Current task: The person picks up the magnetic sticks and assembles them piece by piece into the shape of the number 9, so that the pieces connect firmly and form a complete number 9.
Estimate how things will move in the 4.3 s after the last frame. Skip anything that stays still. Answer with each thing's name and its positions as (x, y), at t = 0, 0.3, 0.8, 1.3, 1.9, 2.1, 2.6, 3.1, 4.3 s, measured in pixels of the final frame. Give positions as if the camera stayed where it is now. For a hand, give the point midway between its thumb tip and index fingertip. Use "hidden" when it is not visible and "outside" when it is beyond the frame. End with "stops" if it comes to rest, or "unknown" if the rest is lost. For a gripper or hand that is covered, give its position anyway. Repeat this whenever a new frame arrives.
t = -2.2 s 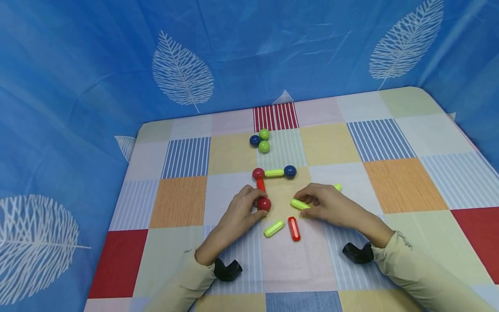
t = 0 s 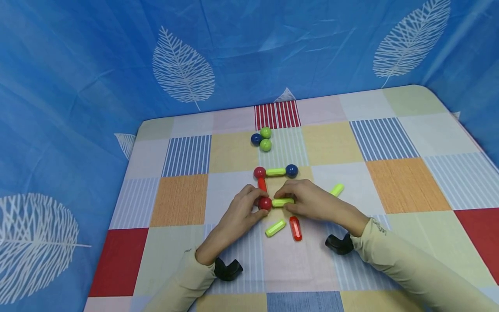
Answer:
left hand: (270, 206) (270, 206) (270, 207) (270, 207) (270, 207) (270, 207) (270, 207) (268, 199) (265, 172)
right hand: (282, 201) (289, 173) (290, 172) unknown

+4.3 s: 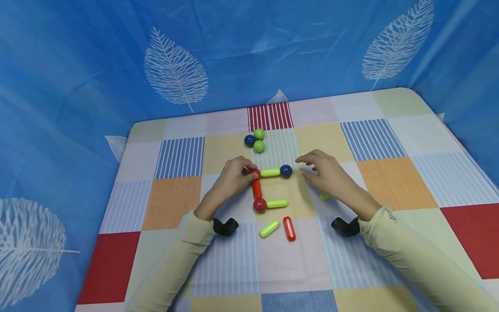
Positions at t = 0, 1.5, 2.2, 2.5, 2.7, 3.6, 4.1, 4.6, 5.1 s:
lime green magnetic stick: (324, 196) (303, 185) (294, 183) (294, 184) (293, 183) (289, 185) stops
right hand: (302, 168) (304, 181) (296, 179) (295, 180) (294, 181) (289, 182) (290, 181) (297, 170) (300, 134)

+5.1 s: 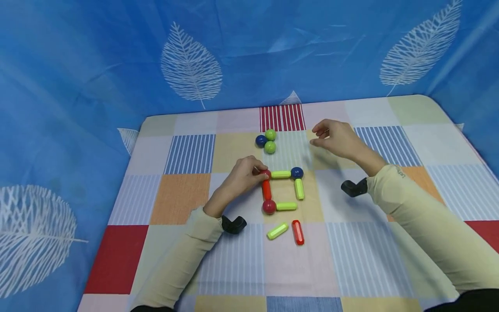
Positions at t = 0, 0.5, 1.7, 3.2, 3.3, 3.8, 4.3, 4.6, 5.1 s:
green magnetic ball: (271, 135) (271, 135) (270, 135) (333, 158) (334, 162) (335, 182) (324, 197) (319, 203) (312, 207)
right hand: (315, 137) (297, 132) (271, 133) (334, 155) (336, 159) (336, 180) (325, 195) (319, 203) (313, 208)

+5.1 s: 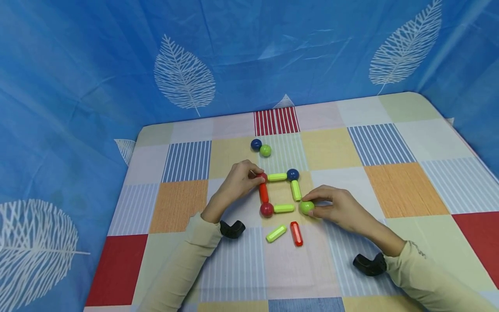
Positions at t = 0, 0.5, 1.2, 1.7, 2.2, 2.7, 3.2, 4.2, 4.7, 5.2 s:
left hand: (266, 178) (266, 175) (275, 213) stops
right hand: (308, 208) (305, 209) (305, 209) (304, 208) (303, 209) (301, 208) (296, 173) stops

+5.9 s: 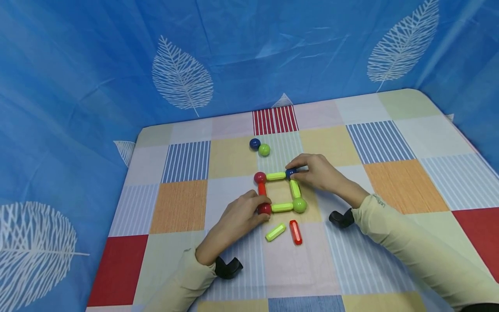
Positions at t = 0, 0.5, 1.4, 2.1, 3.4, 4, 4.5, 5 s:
red magnetic stick: (296, 232) (296, 232) (296, 232) (308, 234) (307, 221) (302, 223) stops
right hand: (291, 173) (293, 181) (295, 232) (308, 235) (310, 222) (308, 225) stops

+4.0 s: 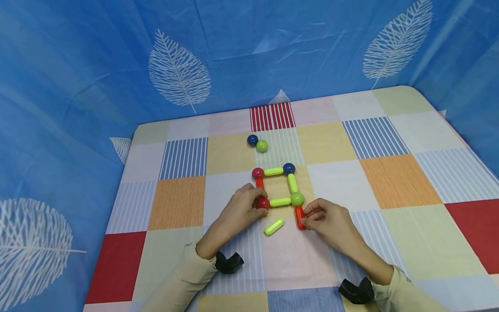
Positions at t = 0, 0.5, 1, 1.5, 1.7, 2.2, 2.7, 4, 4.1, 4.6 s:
magnetic stick and ball assembly: (272, 172) (272, 172) (272, 172) (274, 171) (274, 172) (273, 158) (273, 154) stops
lime green magnetic stick: (280, 202) (280, 202) (280, 202) (280, 202) (281, 202) (281, 186) (280, 181) stops
lime green magnetic stick: (292, 183) (292, 183) (292, 183) (292, 183) (294, 184) (293, 169) stops
green magnetic ball: (297, 199) (297, 199) (297, 199) (297, 199) (298, 200) (297, 183) (296, 179) stops
red magnetic stick: (300, 218) (301, 216) (300, 218) (302, 218) (301, 219) (301, 201) (300, 195) stops
blue magnetic ball: (253, 140) (253, 140) (253, 140) (253, 140) (253, 140) (253, 140) (253, 140) (236, 151) (233, 158) (242, 188)
left hand: (269, 207) (270, 207) (269, 207) (270, 205) (270, 205) (270, 190) (268, 177) (240, 150) (237, 156) (247, 188)
right hand: (306, 219) (304, 217) (304, 219) (309, 173) (296, 165) (289, 154) (290, 149) stops

